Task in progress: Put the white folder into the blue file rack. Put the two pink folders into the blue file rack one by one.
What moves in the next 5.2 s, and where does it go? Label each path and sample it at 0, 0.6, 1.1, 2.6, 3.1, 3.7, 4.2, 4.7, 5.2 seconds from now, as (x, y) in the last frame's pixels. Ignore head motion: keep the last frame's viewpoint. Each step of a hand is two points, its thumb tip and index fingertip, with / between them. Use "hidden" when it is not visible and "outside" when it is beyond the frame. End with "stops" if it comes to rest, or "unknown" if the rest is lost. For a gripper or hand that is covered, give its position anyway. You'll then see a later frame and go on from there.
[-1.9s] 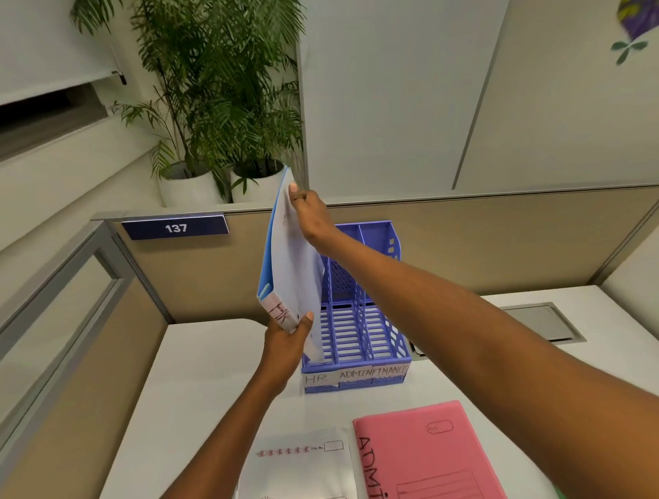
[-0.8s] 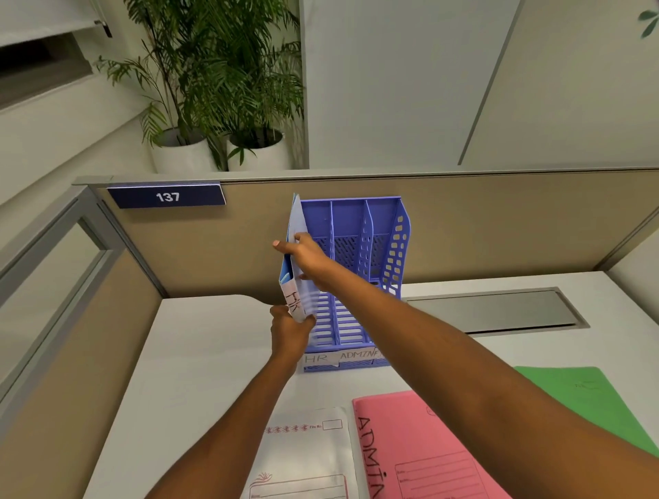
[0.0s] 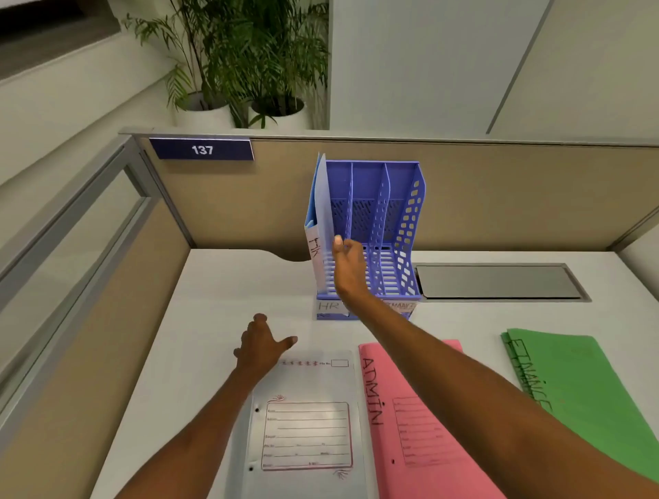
white HR folder: (306, 430) (300, 451) (303, 454) (319, 227) (316, 194) (323, 216) (323, 232) (323, 239) (326, 231)
left hand: (298, 337)/(265, 320) (268, 436)/(226, 424) (270, 455)/(228, 445) (328, 268)/(291, 238) (333, 249)/(309, 239) (338, 268)/(319, 270) (342, 278)/(318, 275) (342, 305)/(317, 291) (367, 373)/(343, 338)
right hand: (334, 238)/(337, 248) (324, 436)/(347, 410) (327, 457)/(347, 435) (353, 165)/(340, 184) (342, 120)/(338, 140) (331, 152)/(327, 165) (319, 183)/(328, 184) (329, 195)/(330, 210) (381, 306)/(388, 303)

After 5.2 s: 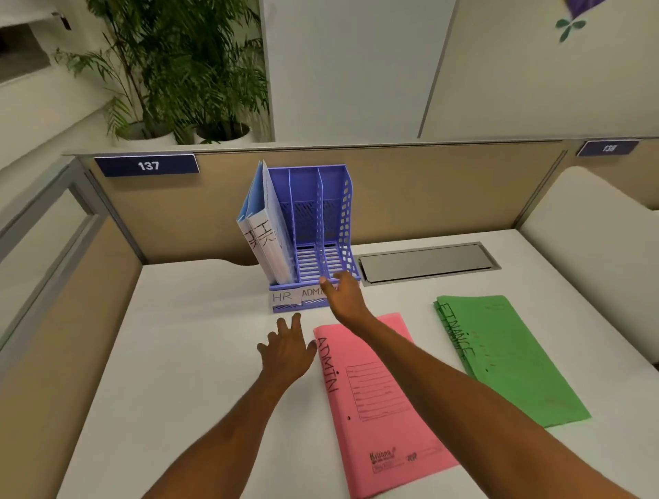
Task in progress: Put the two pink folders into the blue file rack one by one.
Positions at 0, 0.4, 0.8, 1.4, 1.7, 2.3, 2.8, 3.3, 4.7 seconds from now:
pink ADMIN folder: (376, 396) (376, 396) (371, 396) (371, 398) (369, 388) (348, 323) (299, 244) (277, 204) (284, 197)
left hand: (317, 342)/(295, 316) (340, 375)/(319, 349) (357, 383)/(327, 365) (352, 389)/(346, 386) (348, 380)/(341, 371) (326, 319)/(327, 301) (294, 248)/(282, 231) (292, 216)/(278, 206) (296, 214)/(283, 211)
right hand: (320, 278)/(327, 277) (367, 339)/(382, 336) (401, 363)/(418, 361) (402, 369)/(421, 361) (401, 357)/(420, 353) (375, 277)/(390, 274) (338, 182)/(339, 192) (295, 130)/(290, 148) (297, 141)/(299, 157)

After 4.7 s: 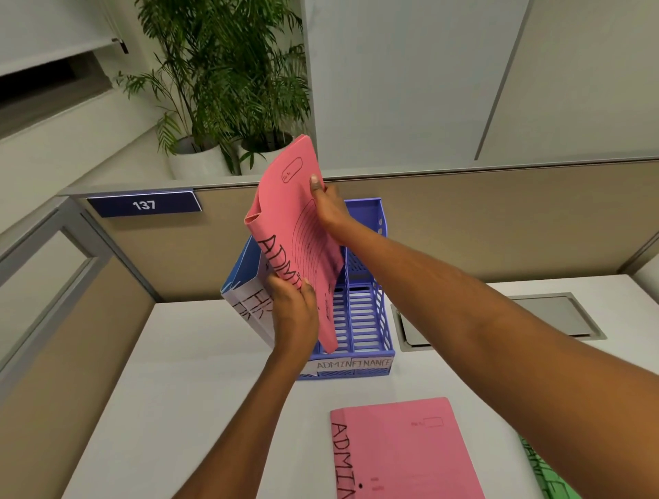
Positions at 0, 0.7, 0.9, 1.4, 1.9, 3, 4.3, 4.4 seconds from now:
pink ADMIN folder: (299, 242) (304, 271) (306, 277) (308, 282) (290, 271) stops
pink ADMIN folder: (404, 455) (404, 455) (404, 455) (404, 455) (404, 455) outside (363, 382) (355, 367)
left hand: (302, 279)/(286, 273) (315, 310)/(297, 306) (317, 321)/(300, 320) (320, 342)/(301, 340) (347, 447)/(315, 429) outside (346, 417)/(315, 390) (333, 393)/(305, 374)
right hand: (312, 175)/(319, 191) (291, 206)/(306, 205) (292, 222)/(306, 222) (303, 256)/(318, 248) (372, 385)/(389, 370) outside (407, 341)/(414, 342) (398, 321)/(405, 320)

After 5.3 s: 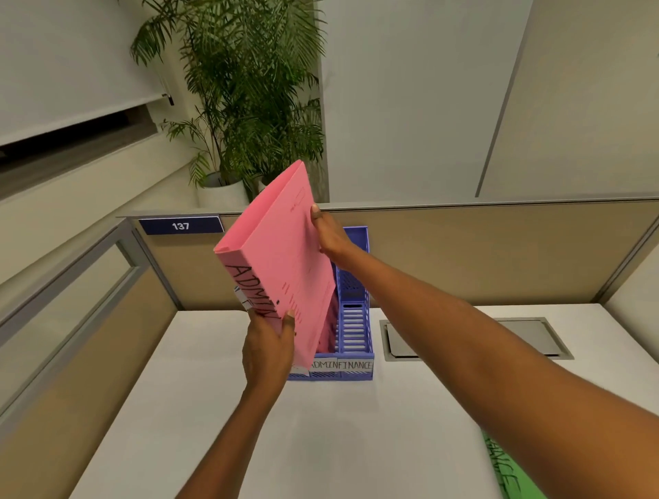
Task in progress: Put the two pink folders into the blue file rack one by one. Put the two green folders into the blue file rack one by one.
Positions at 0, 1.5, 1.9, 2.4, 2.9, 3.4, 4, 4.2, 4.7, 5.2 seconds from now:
pink ADMIN folder: (286, 265) (315, 291) (313, 293) (306, 288) stops
green FINANCE folder: (510, 473) (510, 473) (510, 473) (510, 473) (510, 473) (510, 473) outside outside outside (557, 440)
left hand: (289, 311)/(266, 305) (326, 330)/(313, 338) (331, 350)/(308, 338) (372, 412)/(344, 366) (452, 480)/(421, 422) (528, 486)/(493, 441) (545, 486)/(496, 465) (550, 495)/(503, 471) (540, 481)/(526, 456) (492, 433)/(482, 402)
right hand: (311, 202)/(311, 215) (304, 254)/(315, 242) (304, 262)/(322, 255) (357, 338)/(380, 326) (488, 432)/(512, 419) (569, 465)/(592, 461) (594, 493)/(620, 489) (597, 492)/(624, 487) (594, 474)/(621, 472) (547, 403)/(565, 405)

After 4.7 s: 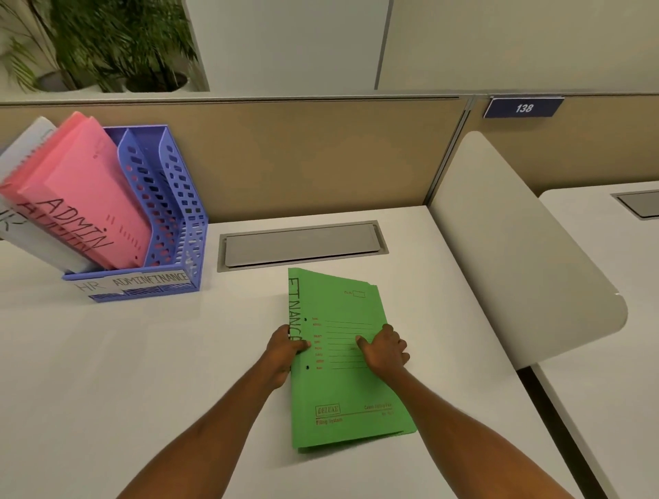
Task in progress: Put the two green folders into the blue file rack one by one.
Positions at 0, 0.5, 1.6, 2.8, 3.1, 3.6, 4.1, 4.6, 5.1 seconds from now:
green FINANCE folder: (342, 358) (290, 312) (70, 186) (110, 181) (127, 194) (138, 199) stops
green FINANCE folder: hidden (344, 349) (344, 349) (344, 349) (344, 349) (344, 349) (344, 349) (344, 349) (347, 366)
left hand: (309, 348)/(307, 332) (257, 317)/(258, 292) (37, 217)/(11, 204) (114, 232)/(102, 248) (129, 235)/(119, 244) (140, 249)/(124, 254) (191, 291)/(172, 269) (268, 330)/(258, 308) (307, 362)/(296, 338)
right hand: (358, 336)/(384, 332) (320, 287)/(341, 287) (112, 135)/(144, 153) (82, 98)/(109, 111) (74, 132)/(111, 125) (85, 150)/(120, 142) (177, 234)/(196, 215) (296, 313)/(322, 301) (353, 351)/(387, 346)

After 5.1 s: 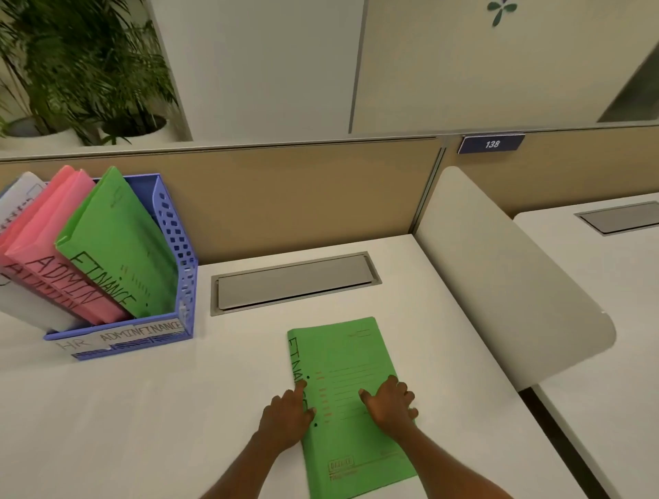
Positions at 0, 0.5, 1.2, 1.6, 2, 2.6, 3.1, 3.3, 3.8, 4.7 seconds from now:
green FINANCE folder: (350, 403) (348, 408) (309, 370) (242, 318) (171, 263) (78, 216) (94, 220) (103, 217) (120, 240) (109, 246)
left hand: (314, 406)/(299, 381) (326, 401)/(305, 400) (273, 374)/(273, 360) (196, 322)/(178, 308) (108, 281)/(88, 271) (57, 294)/(13, 297) (81, 270)/(76, 293) (94, 262)/(91, 284) (135, 285)/(129, 304) (123, 343)/(103, 305)
right hand: (359, 389)/(392, 380) (377, 391)/(402, 394) (340, 346)/(349, 357) (277, 287)/(276, 307) (204, 224)/(212, 234) (86, 149)/(104, 164) (91, 142)/(108, 158) (100, 142)/(117, 154) (89, 185)/(116, 188) (118, 304)/(137, 273)

